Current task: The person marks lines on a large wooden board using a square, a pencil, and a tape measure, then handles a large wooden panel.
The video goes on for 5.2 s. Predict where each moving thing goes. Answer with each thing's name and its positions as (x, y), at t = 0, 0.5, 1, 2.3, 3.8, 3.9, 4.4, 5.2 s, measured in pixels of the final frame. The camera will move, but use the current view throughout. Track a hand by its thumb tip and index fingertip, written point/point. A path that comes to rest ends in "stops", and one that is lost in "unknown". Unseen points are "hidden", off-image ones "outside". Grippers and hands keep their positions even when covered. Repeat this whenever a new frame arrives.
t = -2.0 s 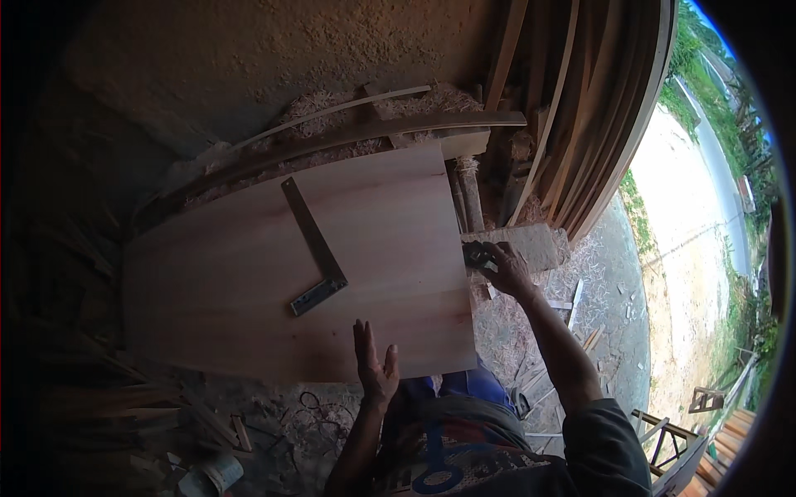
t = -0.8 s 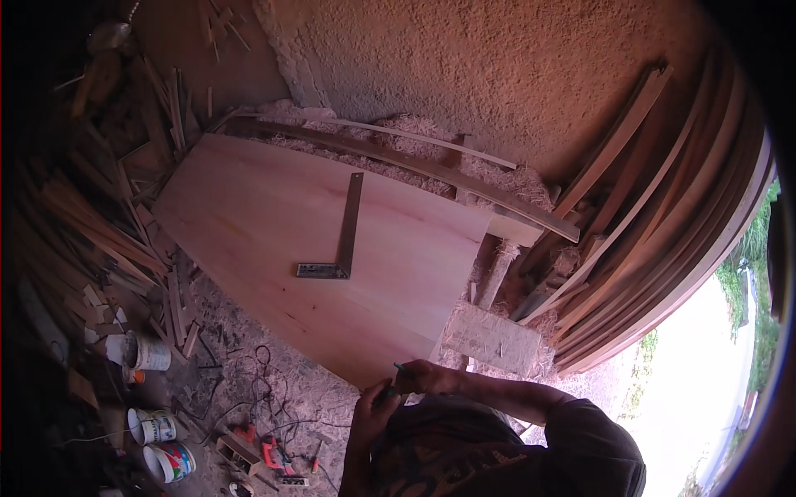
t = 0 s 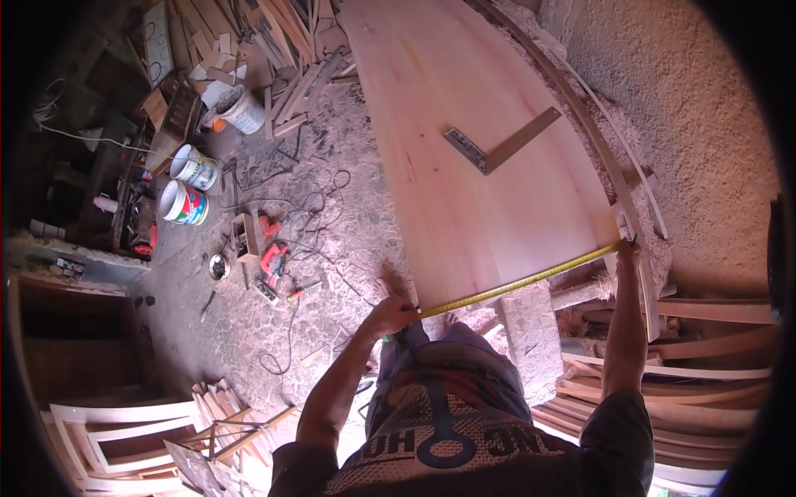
tape measure with yellow blade: (400, 322) (408, 312) (398, 318) (394, 322) (399, 322) (400, 322) (391, 337) (363, 337)
green pencil: (633, 240) (641, 240) (638, 245) (576, 258) (577, 262) (578, 259) (618, 281) (569, 268)
left hand: (416, 316)/(413, 315) (421, 309)/(421, 306) (418, 312)/(417, 311) (414, 312)/(417, 311) (418, 311)/(419, 311) (418, 311)/(419, 312) (409, 329)/(408, 333) (376, 328)/(377, 332)
right hand: (621, 235)/(621, 245) (630, 240)/(630, 246) (627, 245)/(628, 253) (549, 271)/(550, 270) (550, 271)/(551, 271) (549, 269)/(550, 270) (604, 278)/(606, 280) (547, 279)/(549, 278)

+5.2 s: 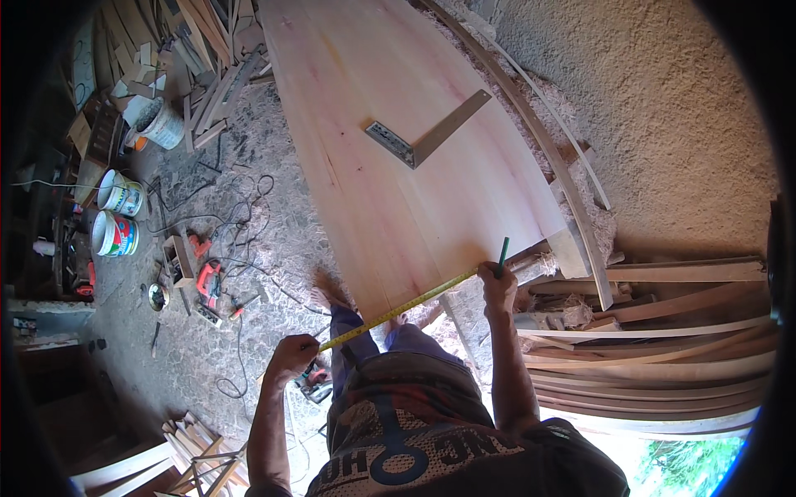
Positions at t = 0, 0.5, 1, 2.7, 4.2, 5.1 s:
tape measure with yellow blade: (305, 360) (305, 356) (306, 351) (305, 352) (209, 133) (227, 35)
green pencil: (504, 252) (506, 253) (505, 254) (509, 263) (317, 51) (302, 25)
left hand: (316, 348)/(318, 351) (317, 342)/(319, 346) (320, 340)/(321, 343) (321, 343)/(323, 345) (221, 124)/(225, 123) (237, 28)/(237, 32)
right hand: (482, 267)/(483, 265) (486, 268)/(486, 268) (484, 269)/(486, 267) (488, 271)/(490, 272) (311, 55)/(313, 63) (295, 26)/(297, 32)

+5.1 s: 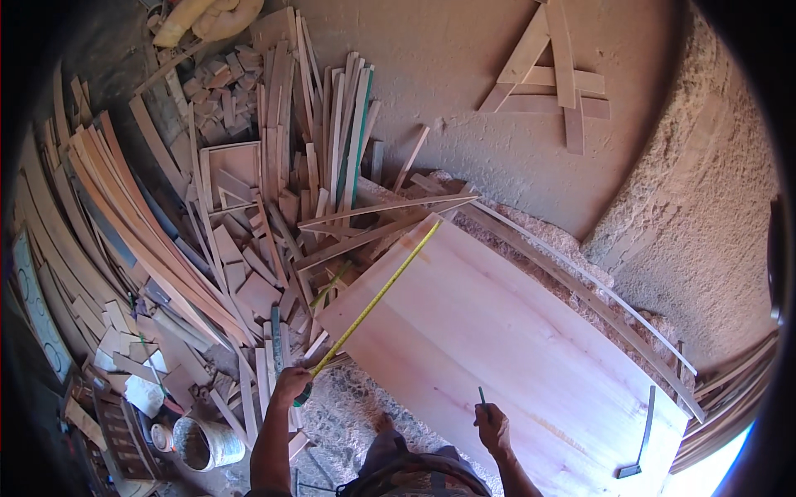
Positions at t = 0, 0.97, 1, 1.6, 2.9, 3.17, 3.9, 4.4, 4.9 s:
tape measure with yellow blade: (301, 393) (292, 378) (293, 378) (290, 382) (290, 384) (288, 385) (396, 368) (424, 392) (452, 415)
green pencil: (483, 399) (452, 265) (447, 263) (403, 243) (405, 249) (404, 249) hidden hidden hidden
metal try square: (645, 441) (645, 441) (645, 441) (645, 441) (645, 441) (645, 441) (645, 441) (643, 443) (602, 425)
left hand: (310, 377)/(312, 381) (302, 364)/(303, 368) (301, 364)/(303, 368) (300, 368)/(302, 374) (301, 369)/(302, 374) (299, 370)/(300, 376) (404, 346)/(401, 349) (468, 416)/(466, 407) (447, 423)/(460, 400)
right hand: (480, 408)/(478, 410) (435, 258)/(427, 280) (430, 253)/(423, 276) (391, 264)/(393, 263) (393, 269)/(394, 268) (390, 270)/(392, 269) (537, 377)/(531, 378) (617, 470)/(614, 488) (577, 475)/(582, 480)

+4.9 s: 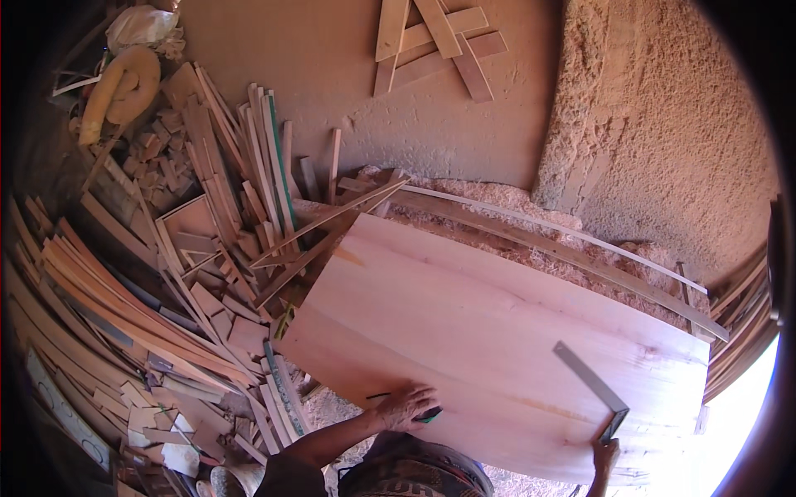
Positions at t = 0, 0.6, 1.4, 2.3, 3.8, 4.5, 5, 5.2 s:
tape measure with yellow blade: (429, 413) (380, 388) hidden hidden hidden hidden hidden hidden
metal try square: (602, 390) (500, 402) stops
long wooden straightedge: (560, 251) (560, 251) (536, 215) (518, 222) (400, 312) (595, 365) (670, 399) (670, 398)
left hand: (426, 421)/(433, 395) (407, 332)/(396, 314) (416, 317)/(403, 300) (418, 312)/(403, 298) (399, 284)/(363, 278) (380, 285)/(354, 277) (416, 319)/(424, 292) (418, 317)/(423, 292)
right hand: (596, 441)/(603, 445) (570, 383)/(570, 382) (547, 258)/(554, 248) (603, 279)/(602, 276) (553, 371)/(560, 344) (556, 380)/(570, 352) (601, 388)/(612, 372) (601, 382)/(610, 371)

